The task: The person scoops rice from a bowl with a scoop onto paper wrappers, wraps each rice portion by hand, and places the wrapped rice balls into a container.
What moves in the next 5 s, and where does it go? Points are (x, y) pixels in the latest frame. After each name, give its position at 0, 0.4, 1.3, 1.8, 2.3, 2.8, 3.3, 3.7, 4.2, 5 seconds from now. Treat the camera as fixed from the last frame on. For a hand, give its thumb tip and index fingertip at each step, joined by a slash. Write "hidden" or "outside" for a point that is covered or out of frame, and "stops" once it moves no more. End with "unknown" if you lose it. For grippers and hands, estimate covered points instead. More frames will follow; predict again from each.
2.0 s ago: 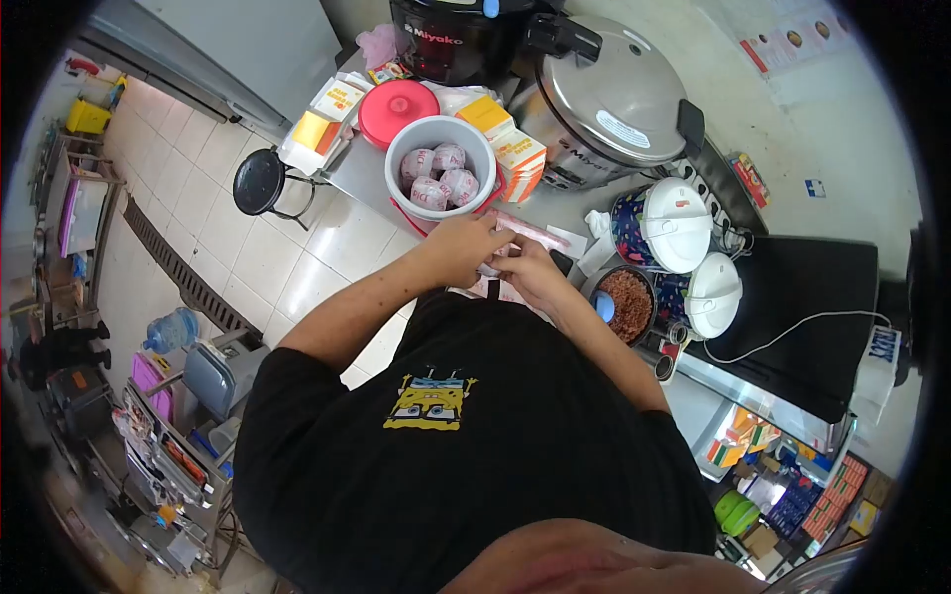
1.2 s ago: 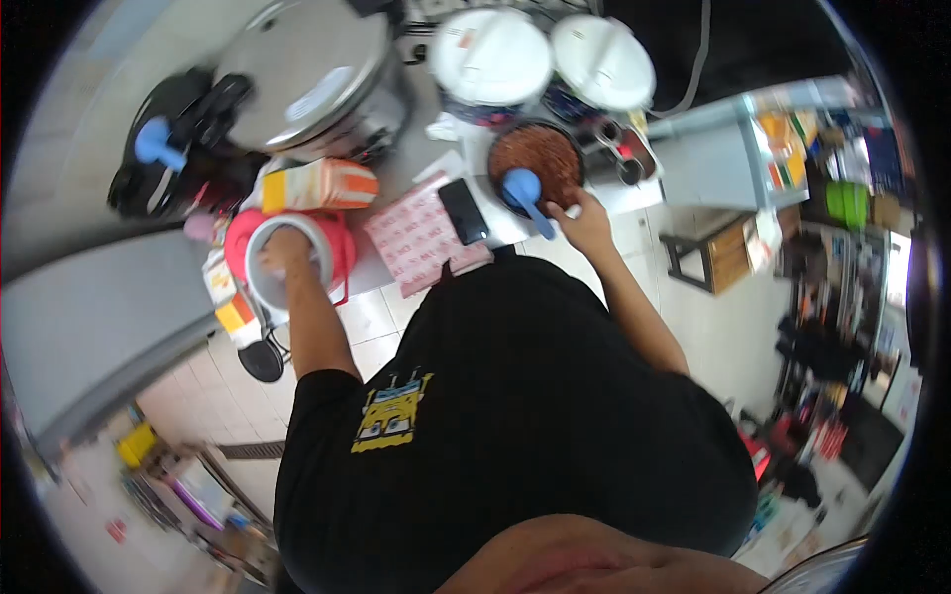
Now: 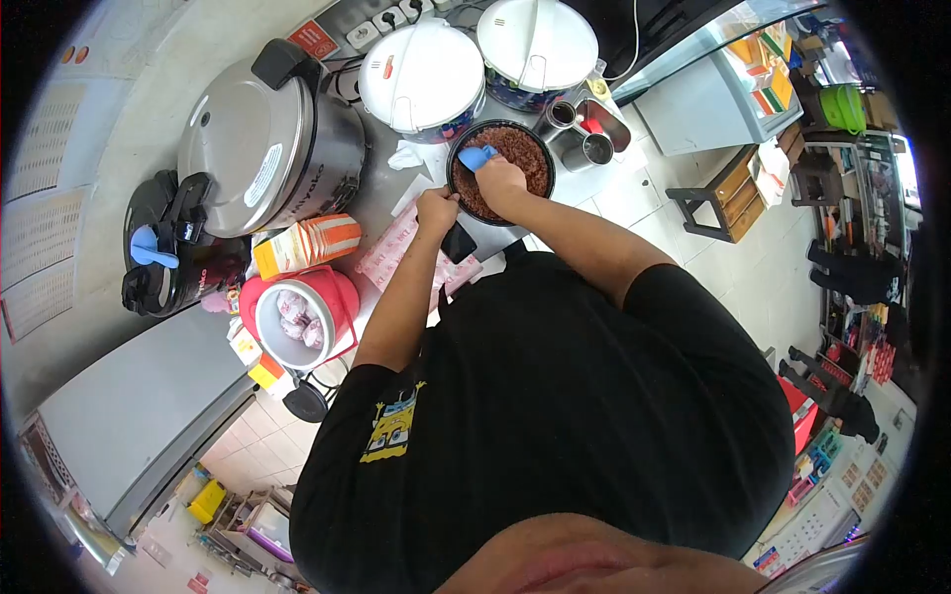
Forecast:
blue plastic rice scoop: (475, 157) (471, 171) (480, 174) (482, 173) (477, 168) (493, 181) (485, 164) (491, 168) (481, 182) (480, 167)
right hand: (491, 177)/(493, 174) (490, 186)/(490, 182) (503, 197)/(505, 171) (506, 181)/(508, 167) (501, 171)/(502, 167) (515, 178)/(516, 179) (508, 173)/(511, 158) (512, 171)/(514, 168) (500, 180)/(504, 174) (501, 178)/(504, 164)

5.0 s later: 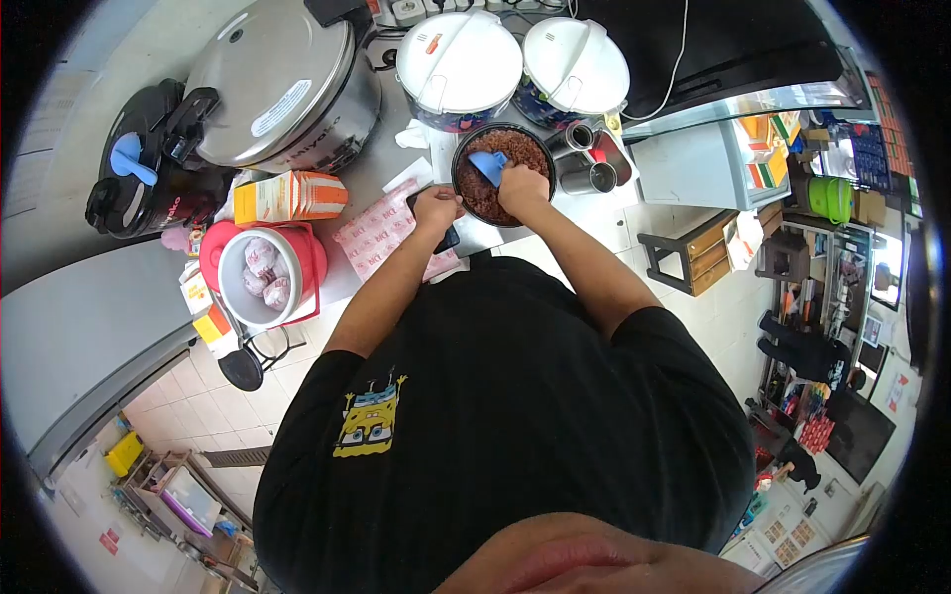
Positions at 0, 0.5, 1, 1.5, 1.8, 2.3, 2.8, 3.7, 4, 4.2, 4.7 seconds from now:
blue plastic rice scoop: (489, 165) (480, 185) (490, 168) (477, 179) (500, 169) (452, 219) (383, 233) (386, 238) (448, 201) (503, 187) (493, 193)
pink printed paper wrapper: (383, 236) (383, 236) (383, 236) (383, 236) (383, 236) (394, 244) (383, 252) stops
portion of red rice: hidden hidden (475, 169) (462, 179) (487, 165) (440, 218) hidden hidden (388, 232) stops
black smartphone: (446, 236) (446, 236) (446, 236) (446, 236) (446, 236) (446, 236) (446, 236) (446, 236) (446, 236) (446, 236) (424, 219)
left hand: (459, 197)/(456, 190) (459, 194)/(456, 190) (464, 195)/(455, 170) (463, 194)/(454, 171) (423, 210)/(392, 195) (377, 256)/(351, 258) (365, 252)/(350, 246) (377, 280)/(350, 253) (378, 278)/(365, 281) (378, 274)/(371, 281) (380, 275)/(379, 273)
right hand: (509, 179)/(514, 168) (498, 191)/(503, 189) (514, 175)/(517, 177) (506, 191)/(506, 189) (537, 185)/(531, 187) (482, 227)/(474, 226) (406, 251)/(396, 227) (416, 265)/(395, 244) (457, 246)/(458, 217) (502, 222)/(515, 196) (422, 249)/(427, 206)

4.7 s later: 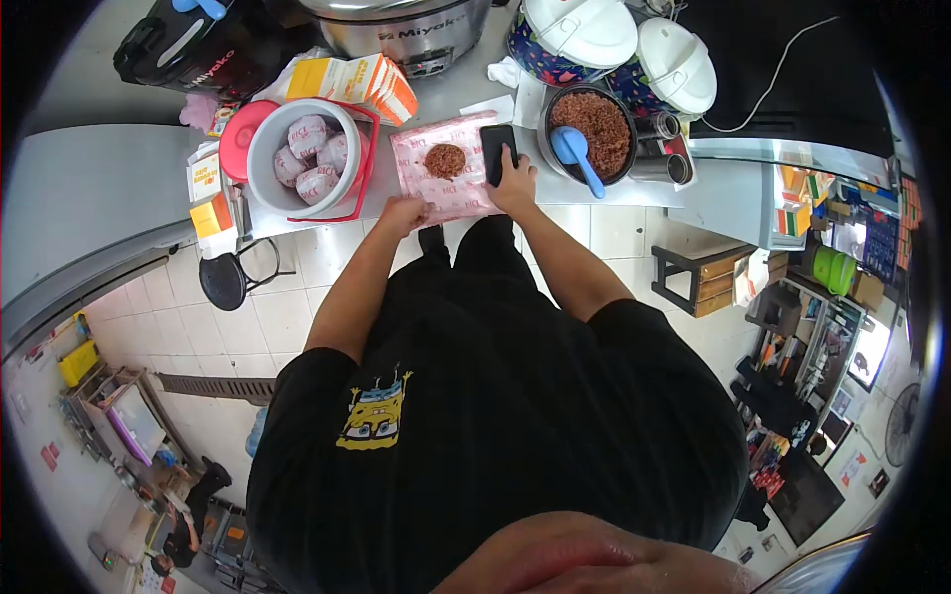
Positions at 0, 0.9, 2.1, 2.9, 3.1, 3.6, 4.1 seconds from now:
pink printed paper wrapper: (447, 171) (437, 175) (425, 185) (423, 186) (424, 185) (413, 168) (417, 168)
black smartphone: (499, 151) (478, 156) stops
left hand: (430, 199)/(428, 198) (467, 246)/(460, 208) (407, 201)/(408, 197) (390, 188)/(382, 179) (408, 193)/(385, 170) (440, 213)/(437, 180) (432, 192)/(435, 173)
right hand: (487, 182)/(506, 141) (466, 209)/(459, 204) (470, 199)/(468, 195) (464, 159)/(467, 162) (461, 161)/(469, 163) (434, 157)/(421, 132) (435, 146)/(424, 133)

